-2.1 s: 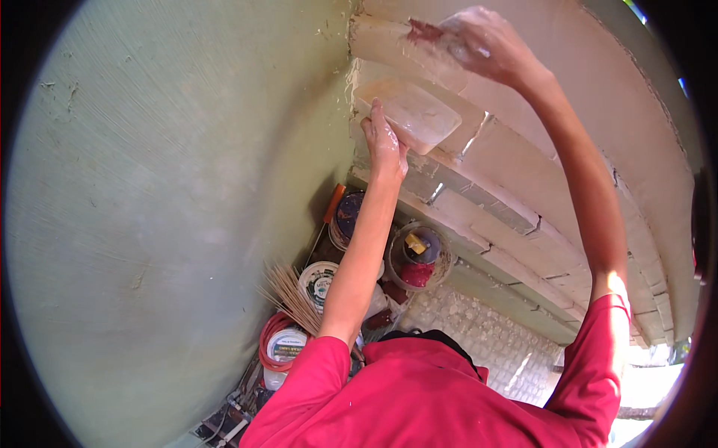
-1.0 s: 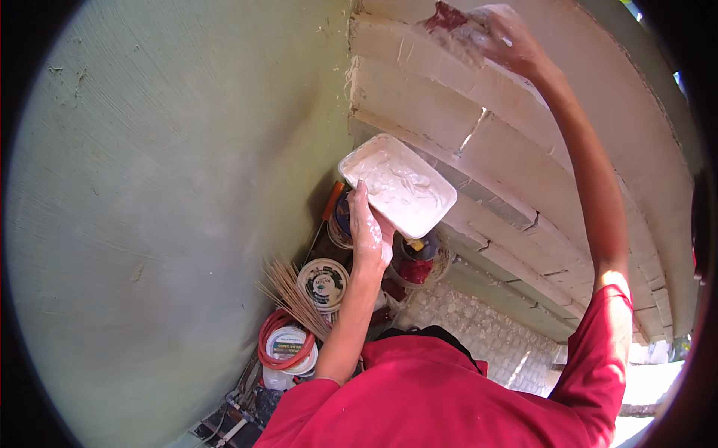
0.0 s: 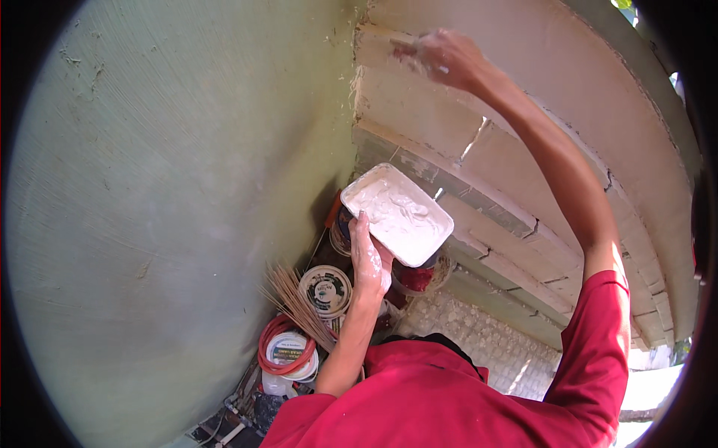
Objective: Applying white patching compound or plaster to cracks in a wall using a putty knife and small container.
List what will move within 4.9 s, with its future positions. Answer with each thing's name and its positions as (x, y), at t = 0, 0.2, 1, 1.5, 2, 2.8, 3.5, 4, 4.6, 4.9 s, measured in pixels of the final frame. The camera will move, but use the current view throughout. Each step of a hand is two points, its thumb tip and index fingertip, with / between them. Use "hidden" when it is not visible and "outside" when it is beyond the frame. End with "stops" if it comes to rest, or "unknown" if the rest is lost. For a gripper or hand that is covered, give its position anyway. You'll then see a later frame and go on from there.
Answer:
rectangular plastic tub of white putty: (398, 214) (396, 215) (388, 224) (379, 229) (390, 231) hidden hidden (459, 249) (472, 262) (473, 262)
red putty knife: (412, 54) (400, 45) (374, 40) (507, 98) (532, 129) (510, 114) (522, 120) (541, 209) (505, 253) (498, 259)
left hand: (357, 214)/(369, 201) (357, 217)/(367, 206) (349, 227)/(363, 215) (340, 231)/(353, 219) (351, 227)/(366, 216) unknown
right hand: (427, 62)/(426, 57) (420, 48)/(412, 39) (392, 48)/(392, 39) (494, 110)/(494, 122) (522, 142)/(524, 148) (514, 140)/(516, 137) (521, 143)/(525, 150) (542, 232)/(540, 230) (511, 272)/(513, 266) (503, 273)/(510, 267)

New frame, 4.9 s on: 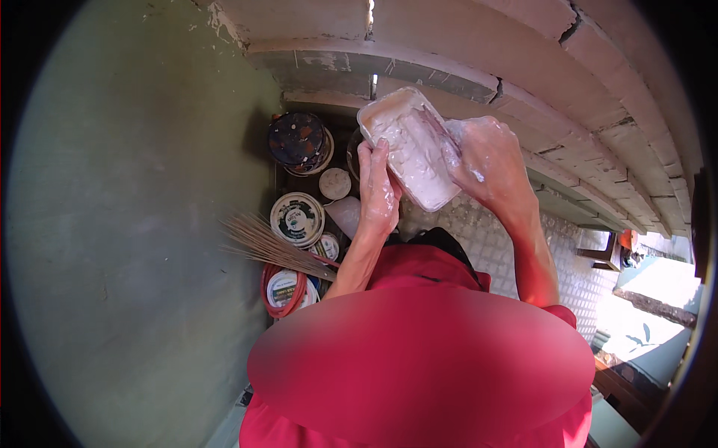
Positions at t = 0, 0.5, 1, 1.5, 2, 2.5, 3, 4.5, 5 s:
rectangular plastic tub of white putty: (411, 148) (410, 138) (388, 63) (398, 38) (391, 41) (395, 55) (384, 91) (348, 147) (325, 156)
red putty knife: (438, 137) (441, 132) outside outside outside (522, 11) (576, 53) (555, 46) outside
left hand: (379, 141)/(386, 137) (378, 132)/(386, 129) (338, 61)/(355, 53) (347, 34)/(365, 28) (347, 38)/(365, 27) (344, 51)/(359, 42) (336, 89)/(356, 73) (300, 153)/(318, 133) (279, 169)/(297, 147)
right hand: (450, 153)/(460, 144) (444, 144)/(450, 130) (436, 24)/(433, 6) (504, 20)/(507, 15) outside (524, 36)/(522, 27) (573, 73)/(574, 66) (540, 63)/(542, 63) (391, 9)/outside

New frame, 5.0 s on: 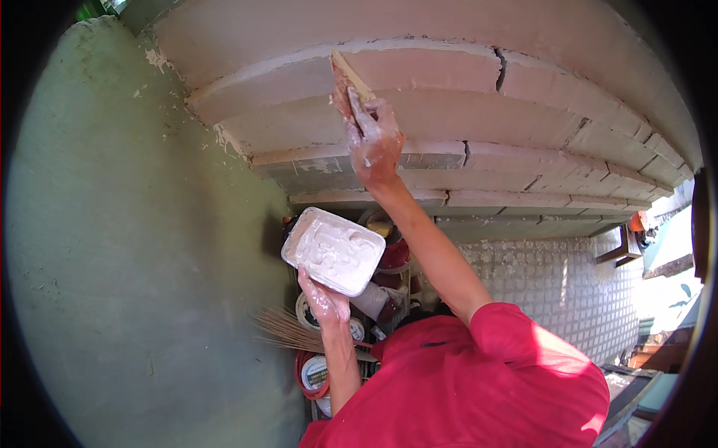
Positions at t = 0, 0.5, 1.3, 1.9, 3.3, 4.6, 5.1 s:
rectangular plastic tub of white putty: (333, 251) (325, 253) (315, 249) (303, 263) (296, 268) hidden (297, 287)
red putty knife: (351, 90) (377, 79) (380, 87) (291, 89) (411, 93) (326, 94) (226, 142)
left hand: (297, 268)/(308, 247) (289, 268)/(300, 248) (282, 265)/(291, 245) (270, 282)/(280, 260) (264, 287)/(273, 268) unknown
right hand: (356, 118)/(360, 102) (372, 112)/(377, 87) (386, 122)/(392, 92) (294, 123)/(294, 92) (394, 122)/(399, 104) (310, 121)/(318, 94) (242, 157)/(243, 144)

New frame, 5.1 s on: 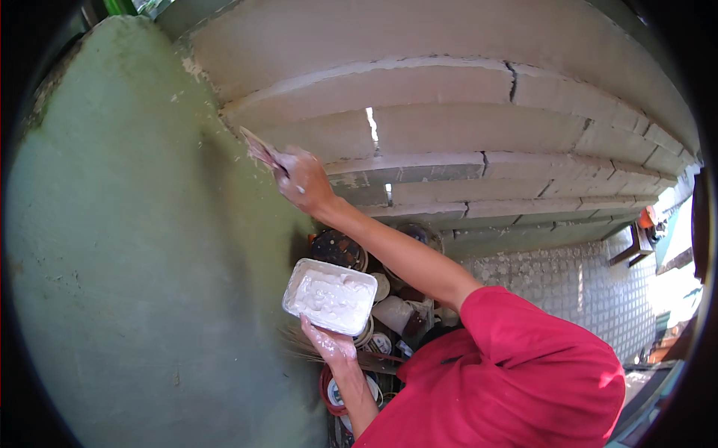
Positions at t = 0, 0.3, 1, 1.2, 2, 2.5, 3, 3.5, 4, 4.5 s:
rectangular plastic tub of white putty: (330, 297) (378, 279) (519, 232) (537, 224) (568, 221) (560, 220) (557, 222) (561, 229) (562, 229) (569, 214)
red putty knife: (263, 151) (441, 176) (582, 210) (580, 211) (591, 209) (579, 208) (572, 218) (587, 206) (578, 225) (594, 204)
left hand: (300, 315)/(307, 294) (342, 289)/(354, 268) (489, 218)/(499, 211) (513, 211)/(518, 205) (557, 206)/(548, 206) (547, 208)/(540, 205) (544, 213)/(543, 210) (542, 220)/(544, 216) (547, 221)/(550, 216) (548, 202)/(552, 197)
right hand: (279, 167)/(279, 154) (451, 184)/(446, 203) (591, 229)/(585, 220) (592, 217)/(586, 214) (596, 217)/(592, 207) (586, 218)/(580, 208) (577, 230)/(573, 219) (592, 225)/(589, 207) (586, 233)/(581, 219) (601, 214)/(597, 202)

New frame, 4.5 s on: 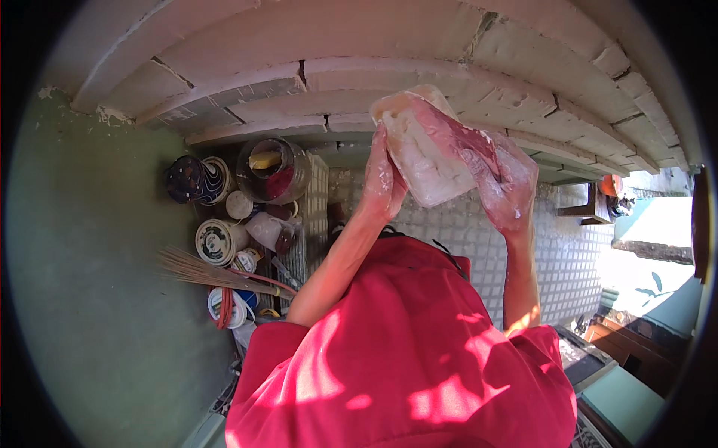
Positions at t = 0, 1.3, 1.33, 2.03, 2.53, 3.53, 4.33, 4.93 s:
rectangular plastic tub of white putty: (426, 146) (337, 69) (334, 68) (339, 68) (329, 82) (346, 100) (349, 107) (327, 121)
red putty knife: (458, 140) (396, 53) (394, 51) outside (433, 0) outside outside (523, 4)
left hand: (377, 124)/(405, 117) (290, 62)/(321, 51) (287, 62)/(318, 51) (283, 62)/(311, 51) (273, 74)/(304, 65) (288, 90)/(316, 81) (295, 97)/(321, 86) (276, 115)/(300, 103)
right hand: (470, 159)/(465, 139) (402, 68)/(389, 66) (400, 64)/(386, 63) outside outside outside outside (492, 19)/(514, 12)

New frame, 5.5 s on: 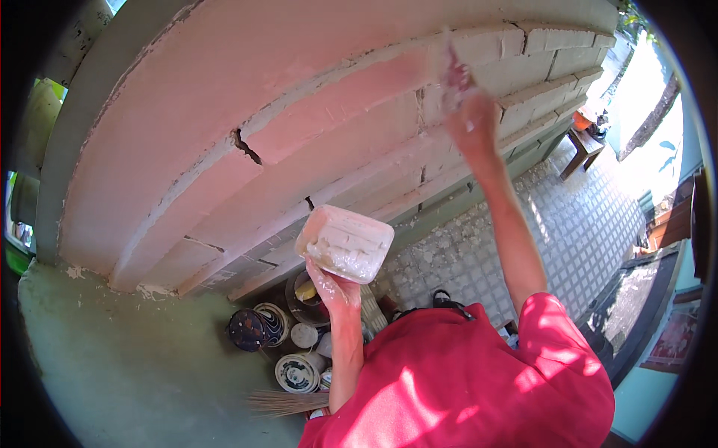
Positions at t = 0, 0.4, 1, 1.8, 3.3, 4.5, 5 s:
rectangular plastic tub of white putty: (343, 250) (335, 258) (320, 274) (312, 277) (302, 286) (309, 285) (308, 288)
red putty knife: (454, 72) (357, 101) (341, 116) (270, 167) (297, 169) (341, 171) (327, 173)
right hand: (440, 97)/(443, 97) (357, 140)/(359, 105) (334, 157)/(342, 121) (284, 196)/(276, 157) (309, 188)/(306, 166) (340, 180)/(342, 151) (321, 184)/(328, 158)

